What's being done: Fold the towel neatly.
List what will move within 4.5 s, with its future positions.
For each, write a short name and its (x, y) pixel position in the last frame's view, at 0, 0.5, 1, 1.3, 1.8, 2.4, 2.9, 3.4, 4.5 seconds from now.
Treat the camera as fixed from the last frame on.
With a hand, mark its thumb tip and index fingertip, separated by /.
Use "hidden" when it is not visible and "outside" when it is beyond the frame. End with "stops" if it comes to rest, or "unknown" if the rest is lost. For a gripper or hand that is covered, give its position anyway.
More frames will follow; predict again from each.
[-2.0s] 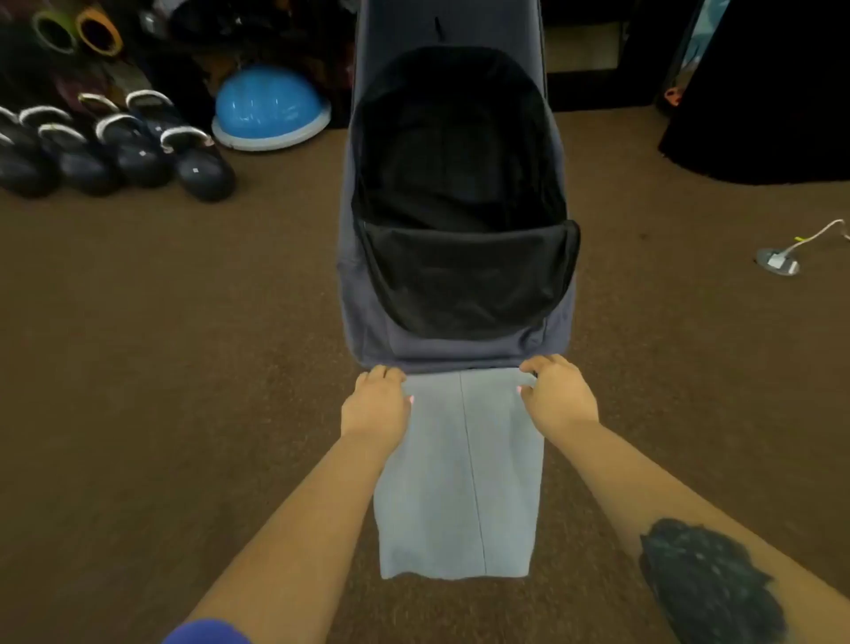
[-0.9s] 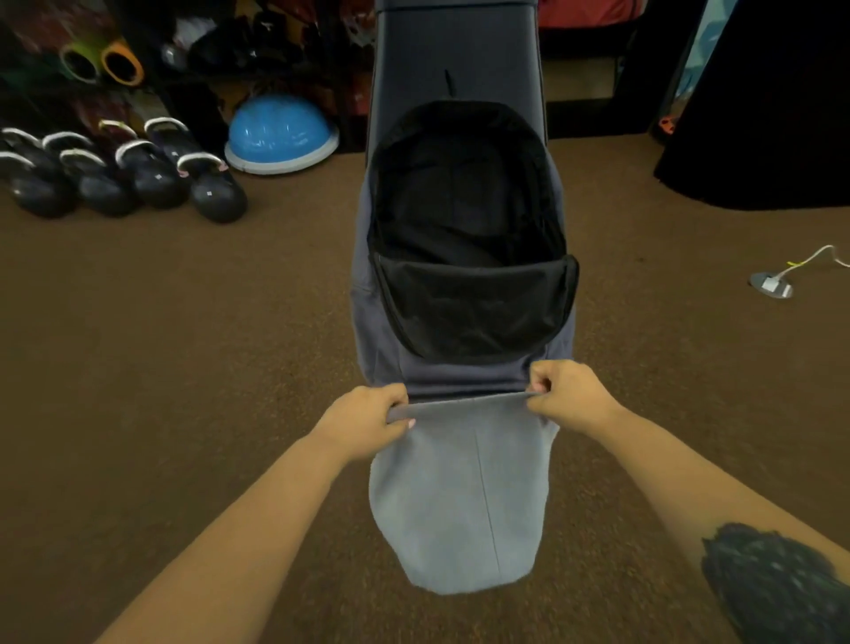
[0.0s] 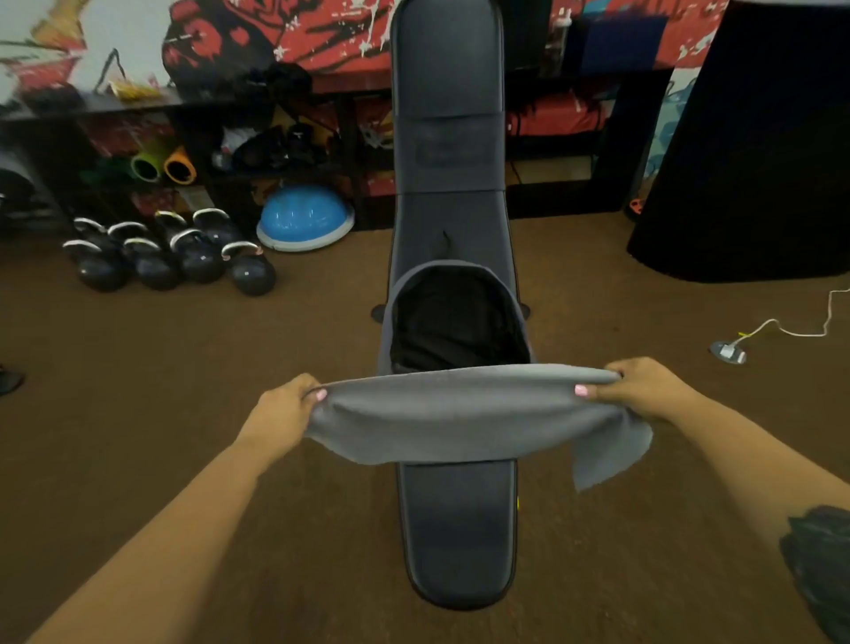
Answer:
gray towel: (465, 414) (482, 446) (492, 411) (473, 433) (468, 456) (458, 452) (454, 442) (495, 410) (483, 389)
left hand: (321, 389)/(318, 403) (432, 385)/(457, 375) (479, 383)/(489, 359) (477, 349)/(469, 357) (454, 337)/(463, 341) (449, 333)/(449, 353) (457, 323)/(452, 347) (493, 397)/(472, 404) (387, 359)/(388, 348)
right hand: (570, 392)/(607, 400) (519, 368)/(536, 369) (480, 361)/(483, 350) (489, 356)/(473, 325) (478, 350)/(471, 334) (473, 343)/(463, 325) (459, 366)/(453, 323) (508, 311)/(492, 318) (595, 322)/(577, 318)

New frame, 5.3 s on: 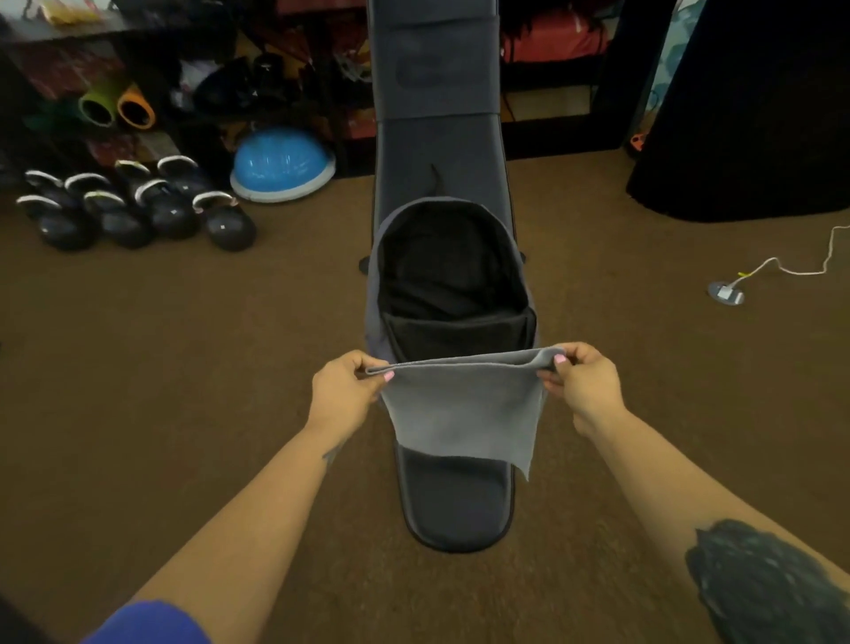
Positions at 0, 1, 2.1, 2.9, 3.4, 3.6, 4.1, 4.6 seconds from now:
gray towel: (467, 405) (465, 495) (457, 477) (460, 481) (458, 479) (459, 480) (459, 486) (451, 480)
left hand: (389, 372)/(388, 370) (422, 567)/(412, 567) (397, 464)/(391, 462) (410, 499)/(407, 500) (410, 496)/(406, 512) (411, 498)/(405, 503) (400, 502)/(399, 523) (412, 522)/(410, 527)
right hand: (559, 358)/(545, 352) (544, 514)/(534, 517) (512, 433)/(511, 437) (524, 438)/(530, 453) (534, 491)/(528, 491) (526, 490)/(528, 489) (520, 487)/(529, 506) (502, 458)/(515, 450)

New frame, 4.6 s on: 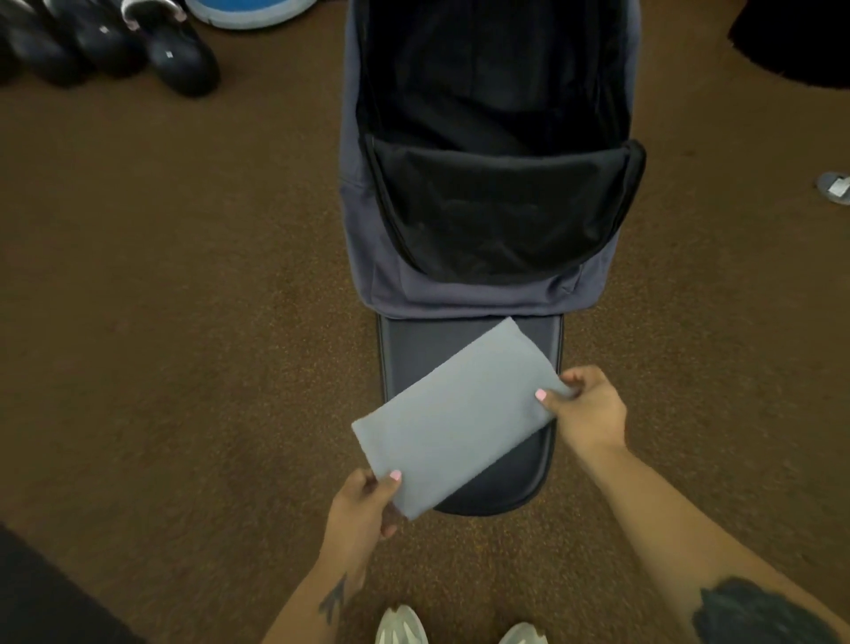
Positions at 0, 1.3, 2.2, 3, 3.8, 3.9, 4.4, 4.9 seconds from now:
gray towel: (461, 416) (488, 418) (488, 413) (491, 411) (497, 415) (495, 415) (497, 413) (490, 413)
left hand: (398, 470)/(397, 475) (458, 499)/(409, 415) (453, 401)/(437, 417) (454, 392)/(438, 382) (494, 426)/(482, 372) (496, 425)/(481, 370) (474, 401)/(434, 351) (507, 474)/(481, 388)
right hand: (540, 389)/(561, 379) (510, 486)/(497, 463) (528, 375)/(536, 404) (528, 379)/(534, 360) (518, 383)/(525, 377) (519, 381)/(527, 376) (529, 362)/(540, 341) (488, 469)/(497, 376)

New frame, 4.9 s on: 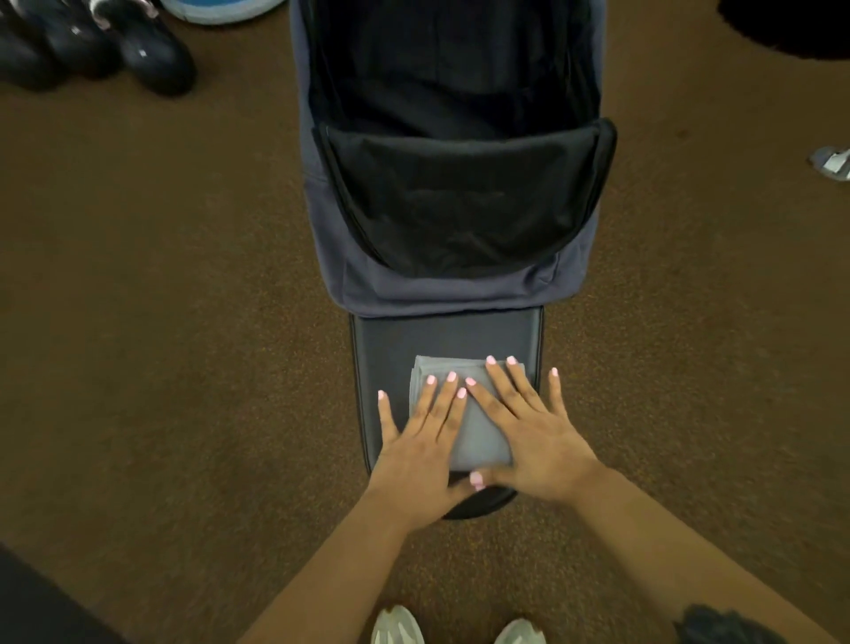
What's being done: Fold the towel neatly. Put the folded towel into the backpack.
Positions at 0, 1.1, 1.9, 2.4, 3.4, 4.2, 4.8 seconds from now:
gray towel: (466, 412) (505, 312) (517, 79) (466, 19) (396, 141) (420, 114) (439, 93)
blue-gray backpack: (452, 146) (452, 146) (452, 146) (452, 139) (466, 104) (455, 106) (455, 97)
black bottle (kettle): hidden hidden hidden (463, 38) (463, 38) (463, 38) (514, 95)
left hand: (485, 475)/(457, 386) (489, 299)/(479, 272) (400, 61)/(417, 61) (429, 105)/(423, 70) (443, 102)/(439, 108) (421, 51)/(418, 38) (453, 149)/(429, 158)
right hand: (465, 470)/(473, 374) (634, 196)/(535, 242) (512, 48)/(519, 21) outside (408, 113)/(410, 129) (443, 53)/(441, 34) (432, 189)/(413, 161)

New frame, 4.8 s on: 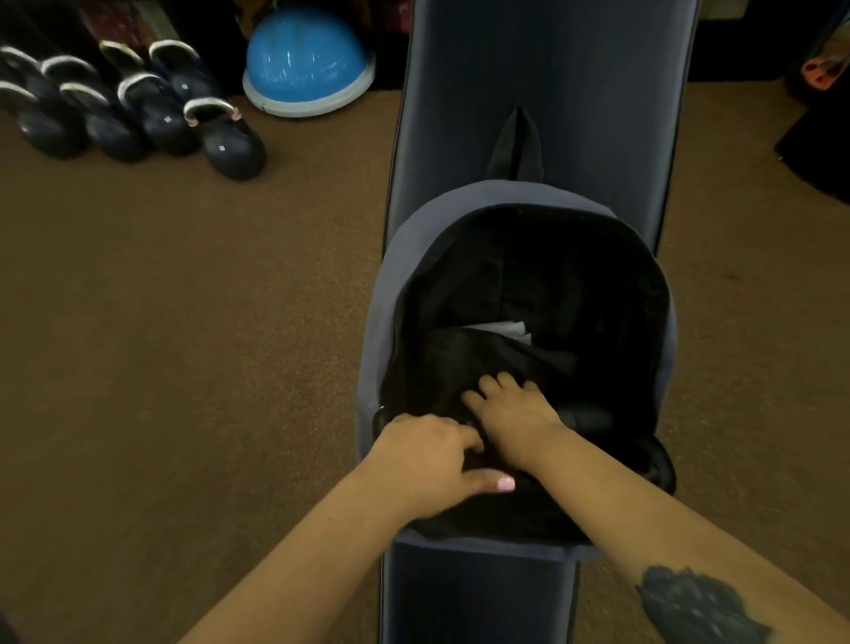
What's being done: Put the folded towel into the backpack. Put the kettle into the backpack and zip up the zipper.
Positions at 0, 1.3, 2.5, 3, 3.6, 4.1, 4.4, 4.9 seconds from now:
black bottle (kettle): (578, 420) (471, 355) (465, 379) (468, 373) (466, 379) (469, 367) stops
orange printed packet: hidden (523, 457) hidden (506, 449) (505, 450) (509, 449) (510, 451) (502, 442)
left hand: (511, 475)/(484, 437) (479, 474)/(469, 462) (465, 396)/(453, 348) (491, 374)/(452, 346) (463, 358)/(446, 345) (510, 366)/(443, 330) stops
right hand: (481, 432)/(465, 388) (436, 392)/(484, 329) (458, 423)/(477, 371) (531, 466)/(521, 425) (530, 456)/(518, 432) (536, 448)/(537, 407) (536, 446)/(535, 421) (539, 414)/(528, 411)

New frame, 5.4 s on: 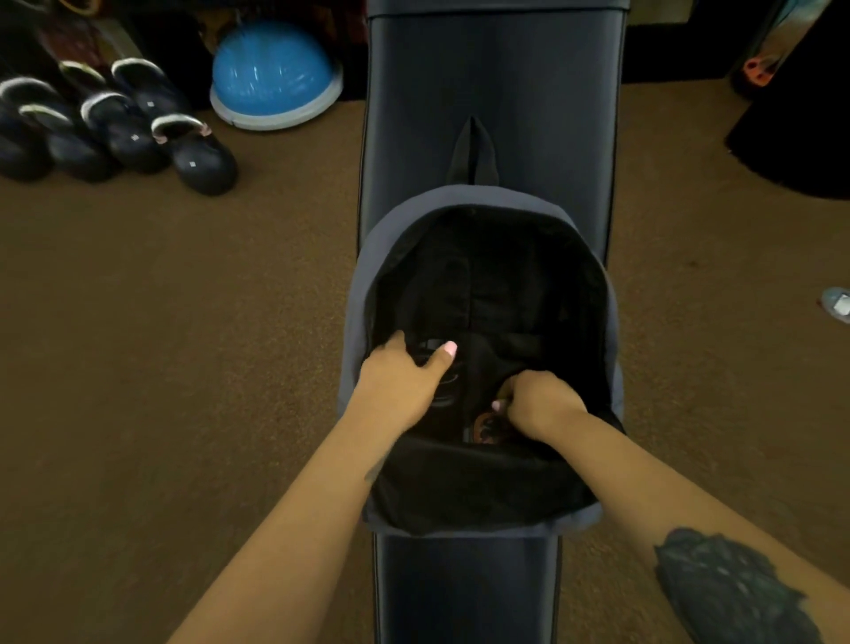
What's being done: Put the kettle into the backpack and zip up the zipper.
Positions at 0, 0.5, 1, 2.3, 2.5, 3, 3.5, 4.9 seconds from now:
blue-gray backpack: (481, 365) (477, 380) (466, 385) (469, 383) (470, 383) (471, 381) (465, 376) (480, 379)
black bottle (kettle): (438, 374) (380, 373) (380, 373) (380, 373) (380, 373) (380, 373) hidden hidden
orange printed packet: (489, 428) (509, 424) (529, 421) stops
left hand: (450, 341)/(407, 326) (342, 423)/(343, 413) (351, 422)/(367, 422) (368, 411)/(360, 412) (370, 417)/(366, 405) (355, 409)/(356, 402) (345, 407)/(351, 411) (355, 424)/(356, 430)
right hand: (492, 401)/(500, 405) (438, 411)/(441, 413) (344, 491)/(376, 427) (399, 409)/(396, 392) (402, 408)/(397, 394) (412, 393)/(394, 368) (354, 412)/(353, 401) (361, 357)/(373, 353)

